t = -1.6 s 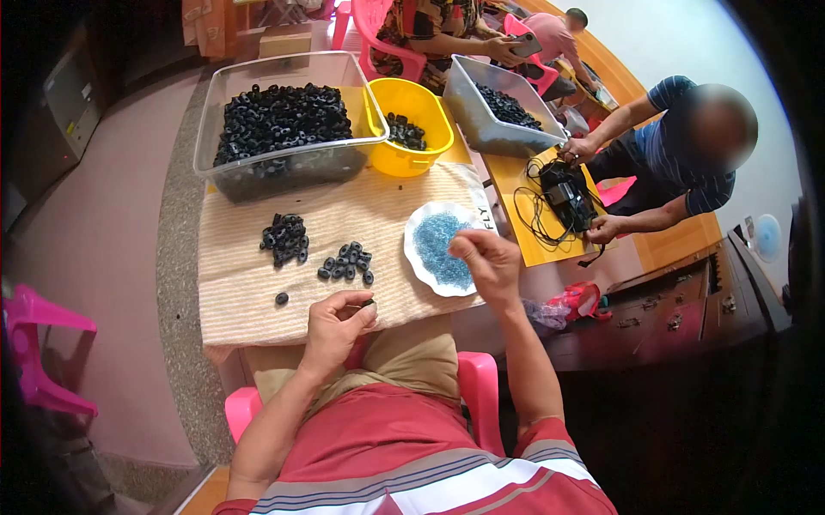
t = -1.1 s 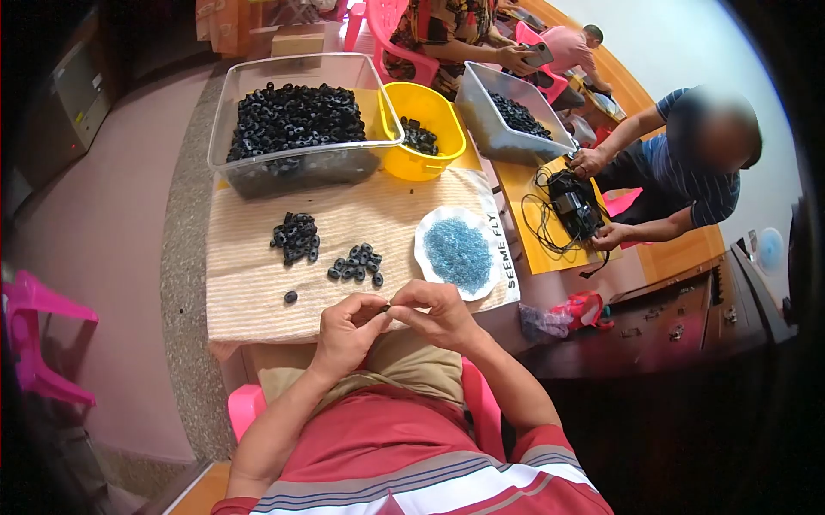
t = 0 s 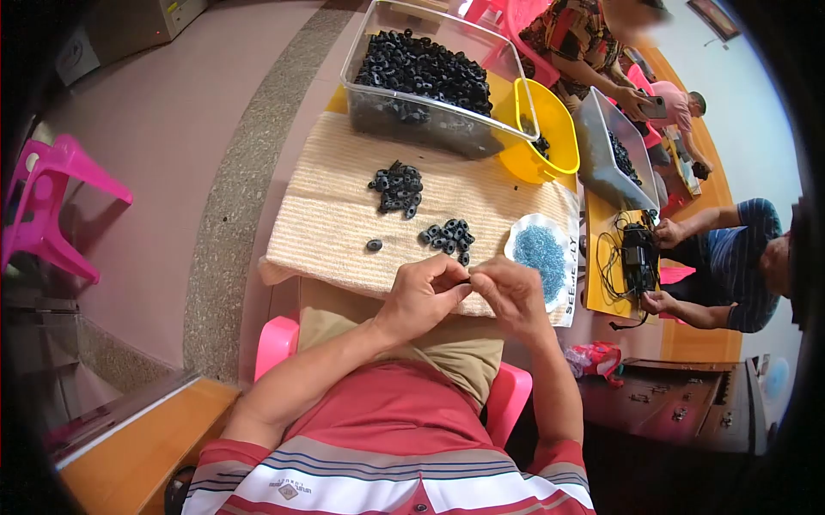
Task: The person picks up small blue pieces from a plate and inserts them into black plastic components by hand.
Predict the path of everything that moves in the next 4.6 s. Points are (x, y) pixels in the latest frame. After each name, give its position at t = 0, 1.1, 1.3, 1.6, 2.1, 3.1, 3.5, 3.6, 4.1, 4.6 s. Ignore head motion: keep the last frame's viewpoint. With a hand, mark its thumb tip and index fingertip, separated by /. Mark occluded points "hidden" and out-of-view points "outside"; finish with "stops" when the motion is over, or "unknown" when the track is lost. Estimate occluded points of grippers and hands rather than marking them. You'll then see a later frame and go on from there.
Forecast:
small black plastic piece: (467, 279) (458, 268) (457, 268) (457, 267) (457, 267) (434, 230) (445, 239) (447, 241) (450, 247) (456, 264)
black oval plastic shell: hidden hidden hidden hidden (418, 182) (442, 219) (448, 233) (448, 236) (451, 246) (456, 264)
left hand: (469, 287)/(465, 279) (461, 273)/(453, 264) (462, 273)/(455, 265) (460, 272)/(453, 264) (459, 272)/(453, 264) (433, 235)/(430, 231) (448, 249)/(447, 246) (450, 252)/(449, 250) (453, 259)/(453, 263) (456, 276)/(455, 278)
right hand: (472, 279)/(472, 273) (421, 194)/(421, 184) (418, 191)/(418, 179) (419, 190)/(419, 179) (422, 187)/(420, 178) (455, 229)/(452, 221) (458, 236)/(454, 231) (457, 234)/(453, 229) (456, 265)/(455, 233) (459, 276)/(456, 248)

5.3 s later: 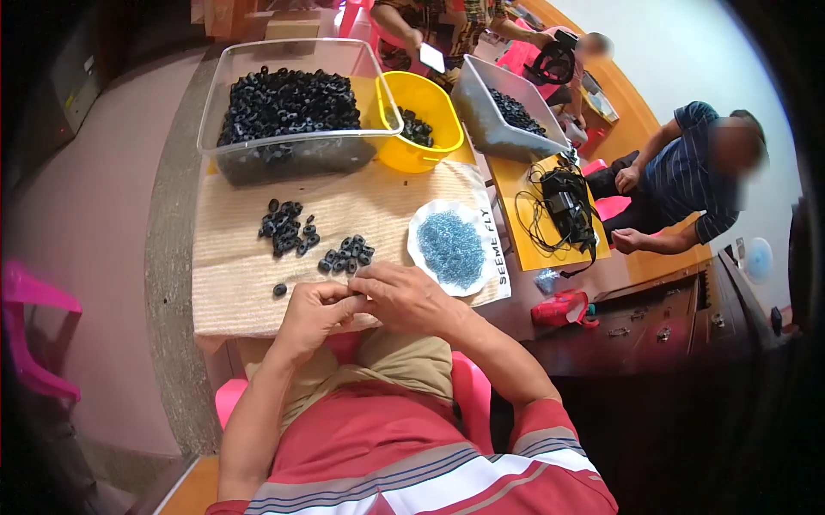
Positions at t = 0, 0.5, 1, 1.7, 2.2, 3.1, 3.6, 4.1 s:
small black plastic piece: (395, 257) (426, 238) hidden hidden hidden hidden hidden hidden
black oval plastic shell: (395, 257) (426, 238) hidden hidden hidden hidden hidden hidden
small black plastic piece: hidden hidden hidden (310, 219) (317, 214) (347, 266) (346, 274) (350, 280)
left hand: (363, 301)/(363, 302) (362, 296)/(359, 292) (356, 291)/(355, 281) (355, 291)/(355, 277) (349, 285)/(347, 274) (343, 280)/(343, 269) (349, 284)/(344, 272) (353, 286)/(340, 275)
right hand: (365, 306)/(354, 283) (417, 255)/(422, 222) (432, 142)/(442, 122) (323, 223)/(314, 215) (320, 219)/(313, 210) (353, 256)/(348, 244) (351, 274)/(348, 262) (357, 285)/(352, 274)

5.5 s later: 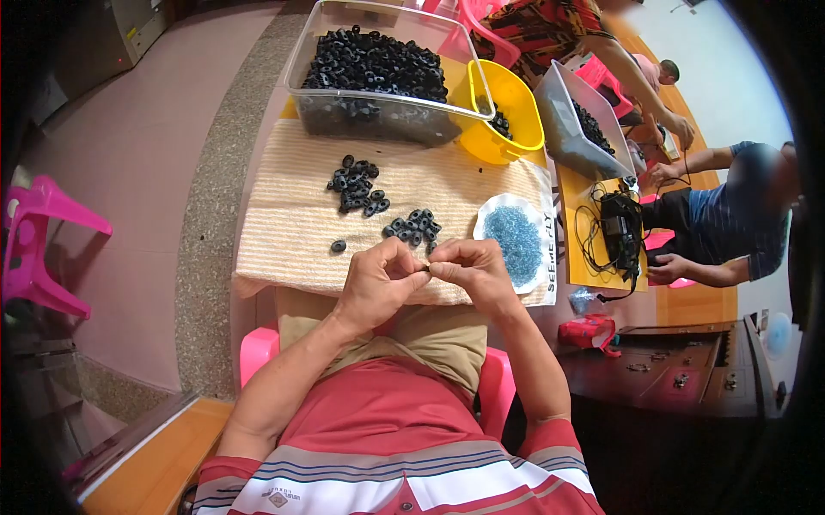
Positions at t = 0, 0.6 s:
right hand: (432, 271)/(431, 265) (433, 271)/(429, 249)

